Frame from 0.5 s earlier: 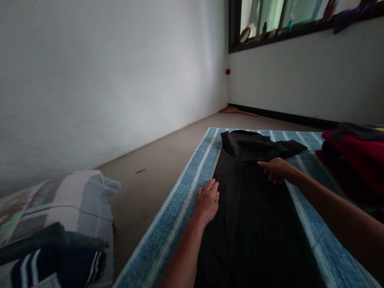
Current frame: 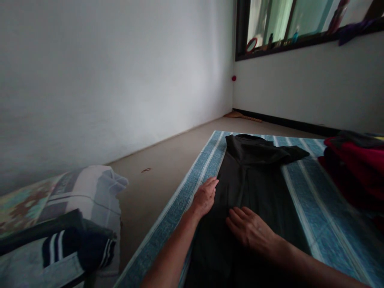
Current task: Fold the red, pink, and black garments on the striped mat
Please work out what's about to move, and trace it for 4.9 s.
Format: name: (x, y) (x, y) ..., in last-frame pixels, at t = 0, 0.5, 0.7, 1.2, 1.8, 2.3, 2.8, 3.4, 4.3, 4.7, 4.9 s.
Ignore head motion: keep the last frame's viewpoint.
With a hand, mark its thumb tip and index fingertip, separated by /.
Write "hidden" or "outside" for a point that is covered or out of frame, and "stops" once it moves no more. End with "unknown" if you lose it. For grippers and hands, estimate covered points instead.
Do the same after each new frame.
black garment: (253, 203) (253, 204) (254, 203) (251, 202) (251, 202) (250, 198) (249, 196) (251, 198) (245, 198) stops
left hand: (213, 189)/(220, 181) (222, 198)/(224, 188) (225, 202)/(225, 191) (231, 208)/(231, 196) (224, 243)/(227, 231) (209, 221)/(217, 227) (213, 224)/(219, 232) (210, 217)/(215, 228) (196, 201)/(196, 214) stops
right hand: (233, 228)/(228, 225) (236, 225)/(234, 227) (238, 224)/(234, 227) (239, 225)/(231, 227) (238, 216)/(226, 213) (223, 206)/(217, 200) (216, 212)/(210, 205) (214, 202)/(207, 192) (214, 196)/(211, 186) (210, 201)/(209, 192) (212, 198)/(210, 189)

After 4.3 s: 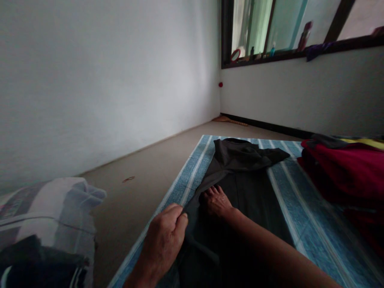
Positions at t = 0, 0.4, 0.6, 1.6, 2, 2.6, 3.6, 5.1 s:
black garment: (235, 205) (236, 205) (235, 205) (234, 205) (234, 204) (237, 207) (244, 222) (242, 214)
left hand: (184, 213)/(184, 228) (182, 213)/(183, 225) (182, 214)/(183, 226) (186, 188)/(188, 188) (182, 187)/(183, 189) (201, 195)/(202, 193) (201, 272)/(214, 266) (202, 262)/(210, 243)

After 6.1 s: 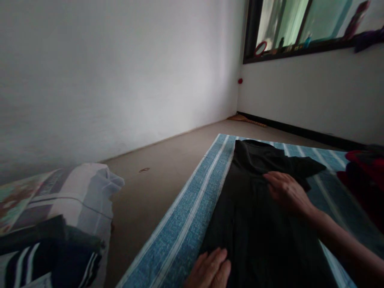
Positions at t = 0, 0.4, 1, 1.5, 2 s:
black garment: (263, 211) (261, 207) (257, 201) (258, 200) (262, 208)
left hand: (224, 280)/(230, 257) (234, 260)/(229, 233) (227, 197)/(222, 204) (227, 195)/(223, 198) (225, 196)/(226, 192)
right hand: (268, 186)/(261, 181) (229, 212)/(225, 199) (232, 211)/(230, 195) (232, 209)/(230, 194) (234, 214)/(231, 199)

